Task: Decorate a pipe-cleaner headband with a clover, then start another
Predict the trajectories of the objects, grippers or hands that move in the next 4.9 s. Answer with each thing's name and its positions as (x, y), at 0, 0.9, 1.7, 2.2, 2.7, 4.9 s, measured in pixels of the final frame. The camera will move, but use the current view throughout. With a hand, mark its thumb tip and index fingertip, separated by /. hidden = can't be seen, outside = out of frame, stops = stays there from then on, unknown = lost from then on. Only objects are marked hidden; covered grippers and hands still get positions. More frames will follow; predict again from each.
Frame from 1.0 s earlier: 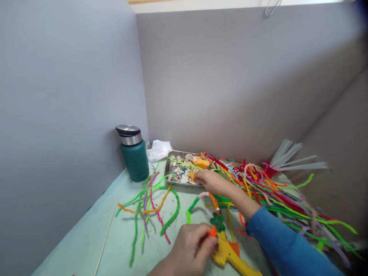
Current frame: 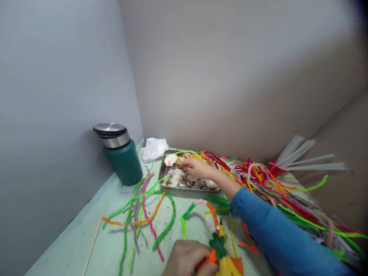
multicolored pipe-cleaner headband with green clover: (204, 224) (205, 227) (206, 227) (206, 228) (205, 226) (200, 218)
large orange scallop shell: (186, 161) (194, 160) stops
left hand: (218, 265)/(215, 268) (218, 268)/(214, 273) (216, 268)/(216, 272) (218, 271)/(219, 274) (216, 268)/(217, 272) (210, 252)/(210, 257)
right hand: (186, 169)/(179, 170) (209, 179)/(206, 178) (199, 177)/(196, 178) (205, 178)/(201, 178) (210, 179)/(208, 181) (280, 176)/(281, 173)

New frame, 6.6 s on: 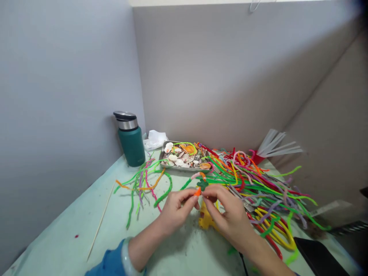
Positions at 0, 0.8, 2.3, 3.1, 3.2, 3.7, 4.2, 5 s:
multicolored pipe-cleaner headband with green clover: (195, 186) (189, 184) (188, 196) stops
yellow hot glue gun: (207, 218) (207, 218) (214, 217) (226, 209) (224, 213) (222, 216) stops
tiny white bead: (203, 193) (197, 197) (192, 194) stops
left hand: (198, 197)/(203, 201) (196, 200)/(203, 198) (191, 192)/(188, 191) stops
right hand: (207, 201)/(203, 201) (202, 201)/(199, 202) (221, 224)/(216, 219) (220, 216)/(213, 215) (217, 218)/(211, 219) (214, 223)/(211, 228) (214, 224)/(214, 230) (212, 224)/(214, 231)

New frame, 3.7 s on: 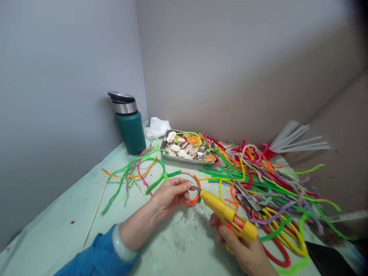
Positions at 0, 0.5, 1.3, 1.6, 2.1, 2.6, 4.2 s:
yellow hot glue gun: (228, 216) (228, 216) (227, 216) (226, 215) (226, 216) (226, 216) (222, 227)

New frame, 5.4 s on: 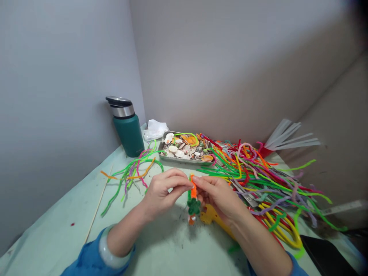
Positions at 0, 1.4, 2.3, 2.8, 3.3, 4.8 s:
multicolored pipe-cleaner headband with green clover: (193, 201) (195, 178) (188, 189) (186, 190) (189, 182) (193, 175)
left hand: (188, 188)/(195, 188) (191, 186)/(190, 188) (176, 165)/(179, 176) (177, 167)/(177, 177) (173, 164)/(179, 169) (180, 175)/(182, 176)
right hand: (193, 176)/(195, 192) (207, 166)/(205, 170) (202, 174)/(200, 166) (201, 178)/(197, 172) (204, 171)/(202, 176) (208, 177)/(208, 179)

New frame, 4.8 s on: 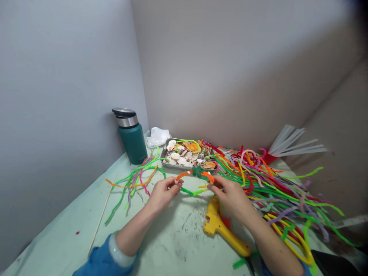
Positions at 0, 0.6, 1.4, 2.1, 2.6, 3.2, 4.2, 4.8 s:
multicolored pipe-cleaner headband with green clover: (195, 183) (196, 182) (194, 185) (193, 188) (188, 190) (186, 191) (187, 181) (189, 187)
red decorated pipe-cleaner headband: (213, 150) (213, 150) (213, 150) (213, 150) (212, 147) (222, 139) (194, 182) (191, 193)
left hand: (183, 184)/(184, 184) (184, 184)/(184, 182) (192, 196)/(189, 203) (181, 179)/(186, 183) (176, 174)/(183, 180) (174, 173)/(181, 179) (171, 174)/(179, 177) (171, 173)/(182, 194)
right hand: (211, 185)/(210, 188) (211, 181)/(215, 190) (207, 183)/(211, 193) (207, 186)/(206, 192) (216, 147)/(213, 147) (233, 136)/(229, 135) (213, 180)/(207, 182) (206, 189)/(202, 180)

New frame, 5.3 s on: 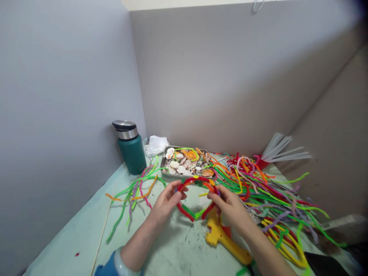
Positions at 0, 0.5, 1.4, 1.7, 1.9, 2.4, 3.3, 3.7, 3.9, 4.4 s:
multicolored pipe-cleaner headband with green clover: (195, 199) (196, 199) (206, 141) (207, 141) (205, 141) (198, 139) (192, 142) stops
red decorated pipe-cleaner headband: (197, 198) (197, 197) (206, 142) (207, 142) (205, 142) (197, 141) (203, 145) (204, 142) stops
left hand: (181, 191)/(184, 183) (184, 194)/(184, 184) (180, 190)/(180, 190) (182, 191)/(182, 192) (182, 192)/(183, 193) (185, 194)/(185, 196) (185, 196)/(186, 198) stops
right hand: (209, 193)/(211, 198) (209, 194)/(210, 199) (213, 143)/(213, 144) (211, 147)/(211, 146) (208, 147)/(209, 147) (202, 146)/(203, 145) (208, 144)/(209, 144) (208, 144)/(209, 144) (211, 143)/(212, 143) (217, 148)/(219, 147)

